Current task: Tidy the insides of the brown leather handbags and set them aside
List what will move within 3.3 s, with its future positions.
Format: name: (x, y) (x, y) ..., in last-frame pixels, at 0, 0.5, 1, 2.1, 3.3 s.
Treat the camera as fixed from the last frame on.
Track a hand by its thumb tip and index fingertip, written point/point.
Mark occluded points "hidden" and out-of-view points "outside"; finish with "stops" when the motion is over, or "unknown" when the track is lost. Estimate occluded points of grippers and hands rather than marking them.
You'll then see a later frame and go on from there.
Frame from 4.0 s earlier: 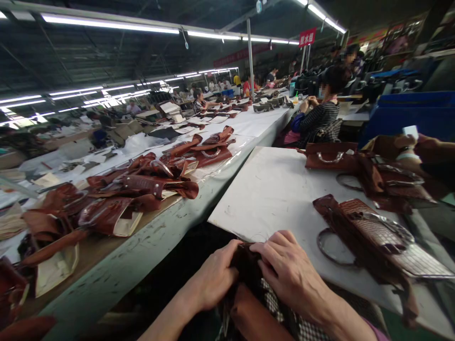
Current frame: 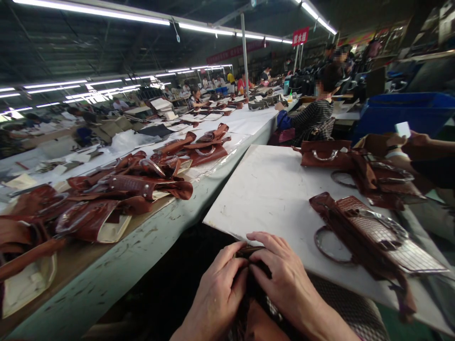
brown leather handbag: (255, 305) (249, 297) (249, 297) (253, 318) (268, 337)
left hand: (243, 271)/(254, 269) (237, 267)/(241, 259) (241, 262)/(247, 263) (240, 268)/(242, 281) (239, 330)/(241, 330)
right hand: (258, 262)/(250, 266) (256, 255)/(253, 260) (255, 256)/(257, 262) (252, 263)/(242, 265) (258, 257)/(251, 254)

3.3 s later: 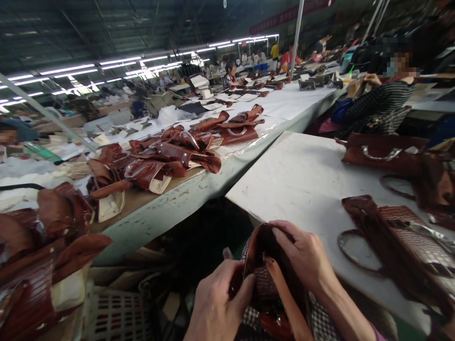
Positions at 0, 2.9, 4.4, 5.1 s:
brown leather handbag: (274, 289) (283, 261) (279, 277) (280, 276)
left hand: (250, 275)/(252, 277) (254, 244)/(258, 249) (257, 242)/(261, 240) (262, 244)/(266, 236)

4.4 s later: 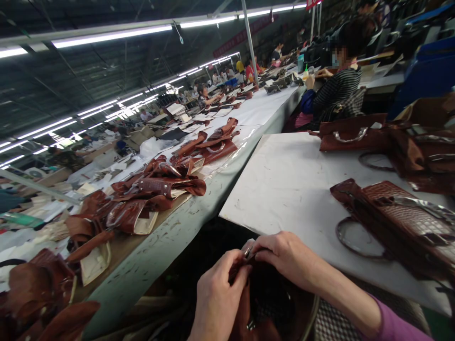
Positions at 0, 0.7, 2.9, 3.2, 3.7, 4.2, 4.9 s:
brown leather handbag: (272, 305) (272, 304) (275, 303) (257, 293) (252, 282) (250, 282) (253, 285)
left hand: (244, 268)/(248, 264) (249, 270)/(253, 258) (248, 282)/(247, 248) (234, 256)/(243, 242) (235, 240)/(240, 243) (235, 234)/(239, 243) (233, 249)/(236, 251)
right hand: (258, 252)/(249, 259) (257, 257)/(248, 260) (251, 266)/(233, 242) (277, 298)/(268, 253) (277, 276)/(268, 272) (275, 277)/(265, 270) (279, 271)/(269, 264)

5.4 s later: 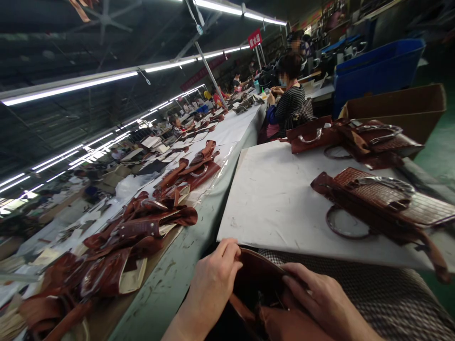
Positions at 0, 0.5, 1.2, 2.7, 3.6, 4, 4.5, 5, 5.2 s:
brown leather handbag: (264, 303) (264, 305) (263, 303) (277, 300) (265, 304) (262, 305) (269, 305) (271, 301) (270, 301)
left hand: (234, 261)/(240, 258) (232, 262)/(237, 267) (226, 262)/(236, 263) (249, 255)/(250, 264) (243, 267)/(256, 243) (236, 270)/(246, 254) (252, 268)/(254, 276) (252, 258)/(253, 267) (252, 258)/(254, 267)
right hand: (289, 279)/(279, 275) (287, 280)/(277, 276) (285, 280)/(275, 276) (289, 273)/(273, 259) (271, 286)/(275, 277) (272, 276)/(277, 288) (279, 271)/(276, 276) (277, 268)/(278, 275) (277, 267)/(278, 274)

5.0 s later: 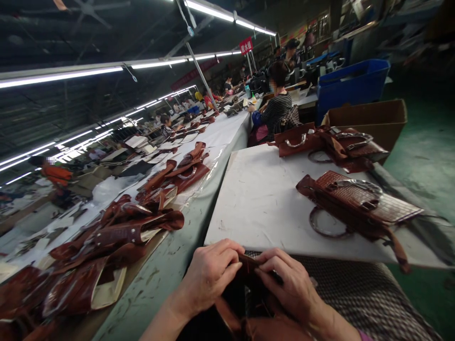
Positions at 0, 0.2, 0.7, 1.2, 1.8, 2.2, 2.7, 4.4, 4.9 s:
brown leather handbag: (255, 305) (254, 305) (254, 303) (255, 300) (255, 305) (259, 309) (261, 308) (256, 316) (255, 316)
left hand: (237, 262)/(237, 271) (237, 262)/(239, 271) (237, 258)/(240, 265) (238, 252)/(237, 264) (236, 255)/(234, 266) (236, 255)/(235, 265) (236, 254)/(235, 265) (229, 285)/(235, 264) (222, 275)/(228, 276)
right hand: (262, 270)/(262, 278) (261, 270)/(262, 277) (261, 268)/(262, 275) (262, 263)/(265, 273) (260, 268)/(266, 273) (260, 284)/(252, 263) (260, 272)/(251, 262) unknown

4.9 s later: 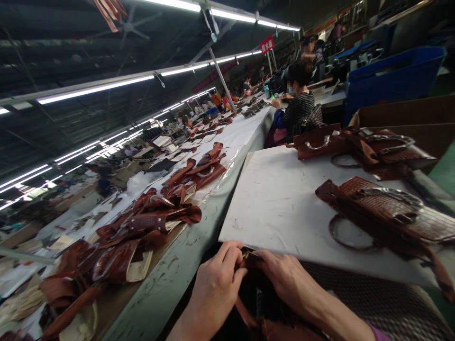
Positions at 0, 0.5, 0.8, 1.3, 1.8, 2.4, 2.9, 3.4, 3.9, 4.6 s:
brown leather handbag: (267, 308) (279, 309) (284, 308) (282, 308) (273, 316) (272, 321) (274, 318) (278, 315) (283, 312) (277, 305)
left hand: (237, 267)/(242, 267) (251, 265)/(261, 266) (252, 263)/(255, 271) (256, 268)/(257, 274) (244, 284)/(249, 263) (240, 279)/(247, 280) (241, 274)/(248, 275) (244, 275)/(249, 285) (249, 270)/(256, 275) (252, 264)/(257, 270)

